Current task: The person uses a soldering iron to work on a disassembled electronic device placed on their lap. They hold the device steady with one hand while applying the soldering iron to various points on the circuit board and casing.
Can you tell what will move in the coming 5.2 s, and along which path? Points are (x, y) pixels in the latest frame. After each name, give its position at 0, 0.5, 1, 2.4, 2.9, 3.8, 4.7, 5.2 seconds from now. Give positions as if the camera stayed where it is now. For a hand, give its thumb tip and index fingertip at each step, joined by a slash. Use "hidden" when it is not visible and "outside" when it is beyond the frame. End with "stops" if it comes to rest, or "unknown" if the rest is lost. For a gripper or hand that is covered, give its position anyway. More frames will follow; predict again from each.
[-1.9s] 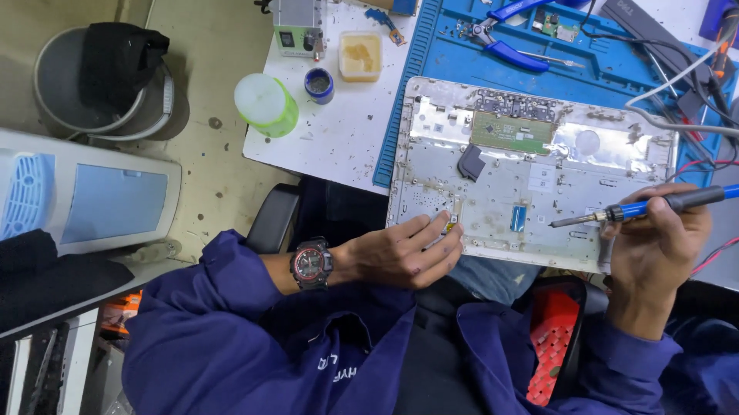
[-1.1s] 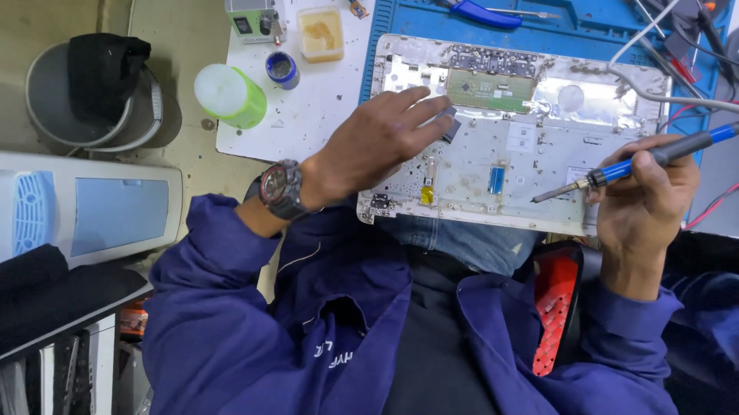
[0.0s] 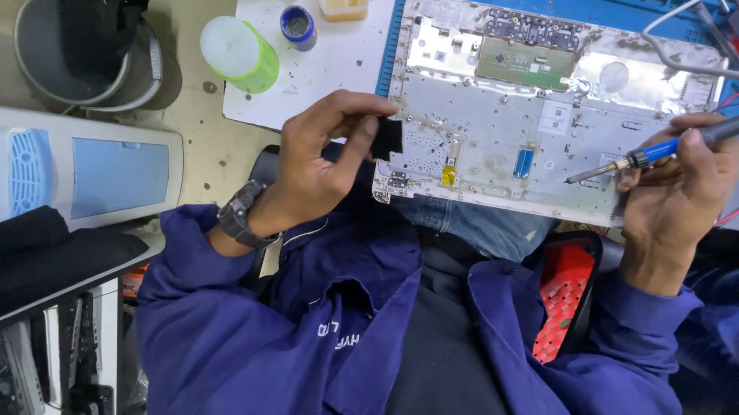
blue and black soldering iron: (676, 146) (671, 162) (626, 171) (516, 129) (505, 130) (517, 122) (488, 135) (492, 132)
small black plastic piece: (386, 137) (371, 167) (344, 186) (337, 134) (357, 125) (348, 132) (336, 116) (334, 102)
left hand: (375, 122)/(392, 110) (378, 175)/(388, 146) (379, 192)/(378, 158) (346, 137)/(364, 110) (372, 133)/(352, 86) (364, 134)/(358, 125) (355, 114)/(348, 101) (348, 115)/(349, 85)
right hand: (683, 132)/(679, 129) (685, 151)/(682, 150) (611, 175)/(614, 168) (483, 131)/(501, 123) (482, 135)/(479, 124) (489, 121)/(497, 117) (467, 134)/(480, 127) (474, 133)/(483, 123)

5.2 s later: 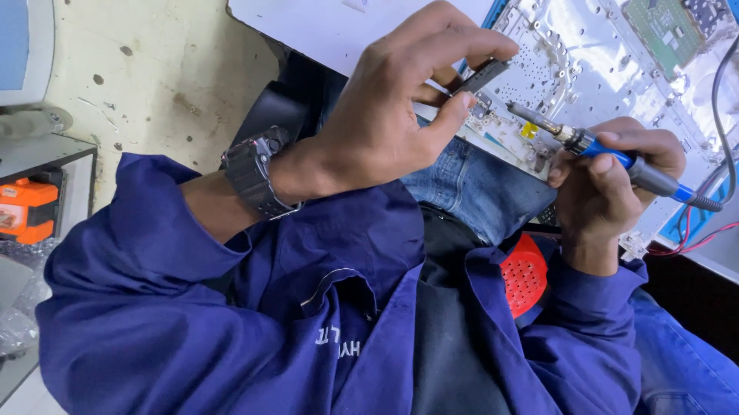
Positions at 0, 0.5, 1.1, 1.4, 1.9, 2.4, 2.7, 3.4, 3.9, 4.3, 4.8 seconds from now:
blue and black soldering iron: (618, 160) (609, 166) (608, 165) (603, 165) (605, 164) (602, 165) (601, 164) stops
small black plastic piece: (479, 78) (471, 102) (482, 95) (489, 101) stops
left hand: (464, 93)/(512, 57) (480, 93)/(480, 87) (482, 109)/(497, 81) (473, 108)/(500, 84) (475, 107)/(505, 90) (481, 107)/(505, 93) (481, 108)/(502, 95) stops
right hand: (597, 155)/(601, 143) (590, 163)/(594, 149) (588, 157)/(592, 143) (583, 155)/(591, 142) (581, 155)/(584, 139) (577, 152)/(578, 143) (573, 151)/(574, 139) (571, 151)/(575, 137) (567, 153)/(568, 143) (574, 154)/(576, 141) (571, 151)/(573, 138)

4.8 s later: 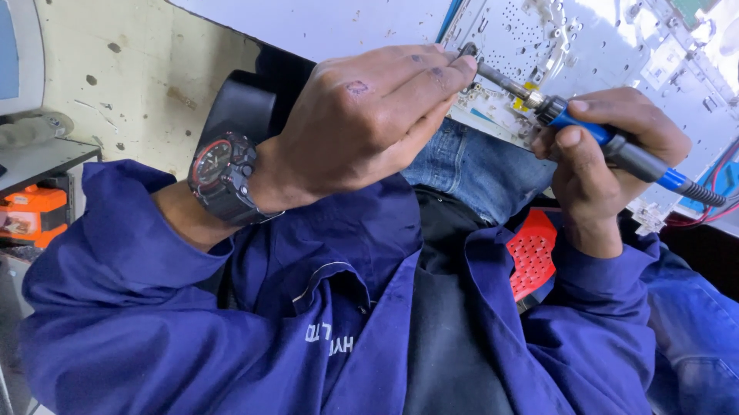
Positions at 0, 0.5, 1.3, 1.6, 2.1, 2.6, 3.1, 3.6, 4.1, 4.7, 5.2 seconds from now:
right hand: (566, 124)/(570, 108) (562, 125)/(563, 114) (559, 130)/(561, 119) (558, 132)/(561, 119) (558, 134)/(561, 120) (564, 133)/(563, 119) (560, 133)/(560, 123) (565, 132)/(563, 120) (565, 127)/(566, 117) (565, 131)/(565, 118) (569, 127)/(570, 114)

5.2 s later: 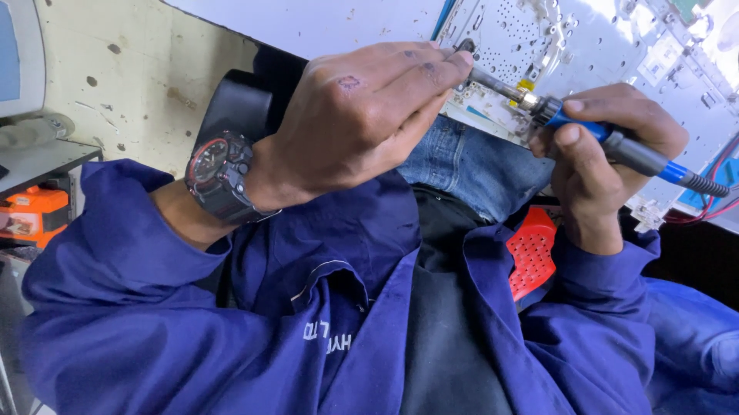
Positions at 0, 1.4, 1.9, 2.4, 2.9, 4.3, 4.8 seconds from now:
small black plastic piece: (462, 73) (451, 86) stops

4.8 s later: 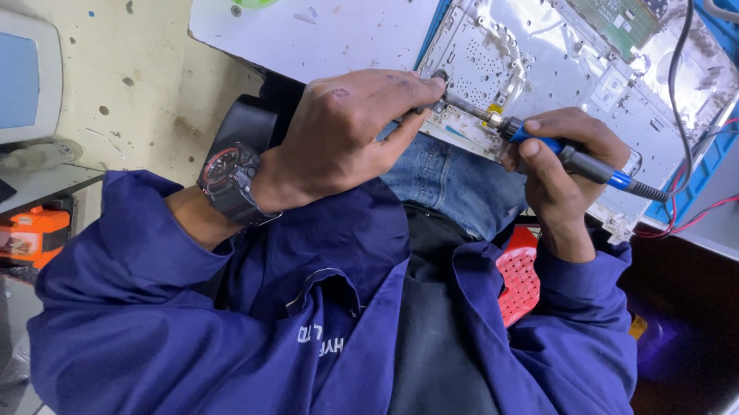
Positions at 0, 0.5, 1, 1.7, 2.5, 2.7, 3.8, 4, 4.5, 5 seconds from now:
blue and black soldering iron: (554, 149) (553, 149) (551, 150) (588, 141) (590, 147) (588, 147) (577, 153) (563, 151) (546, 155) (539, 162)
small black plastic piece: (430, 103) (428, 103) (428, 103) (439, 99) (444, 98) (445, 94) (442, 98) (423, 97) (416, 95) (417, 96)
left hand: (426, 105)/(440, 93) (424, 106)/(441, 93) (425, 106)/(441, 92) (435, 109)/(447, 84) (436, 92)/(418, 96) (438, 92)/(421, 91) (450, 91)/(466, 85) (436, 87)/(447, 84) (430, 83)/(438, 85) (428, 83)/(439, 83)
right hand: (524, 139)/(530, 129) (521, 141)/(526, 129) (519, 141)/(523, 132) (557, 131)/(558, 122) (562, 140)/(558, 122) (557, 139)/(554, 123) (548, 137)/(540, 137) (534, 138)/(530, 135) (516, 143)/(517, 135) (506, 143)/(508, 136)

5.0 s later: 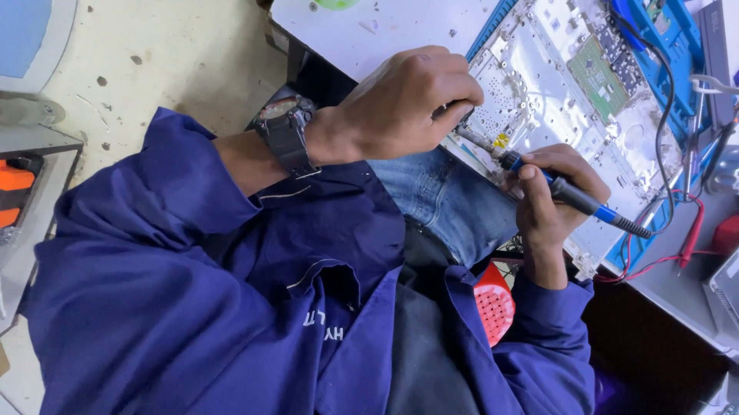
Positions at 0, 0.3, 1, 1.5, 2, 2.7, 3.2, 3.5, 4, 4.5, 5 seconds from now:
blue and black soldering iron: (548, 183) (551, 177) (519, 211) (510, 218) (510, 219) (513, 219) (514, 219) (511, 219) (559, 186) (553, 195) (537, 201)
right hand: (524, 163)/(524, 159) (527, 161)/(525, 157) (499, 185)/(502, 184) (488, 192)/(493, 189) (484, 194)/(508, 208) (488, 193)/(511, 205) (490, 193)/(512, 204) (488, 195)/(506, 204) (546, 172)/(554, 172) (540, 172)/(545, 179) (524, 175)/(532, 179)

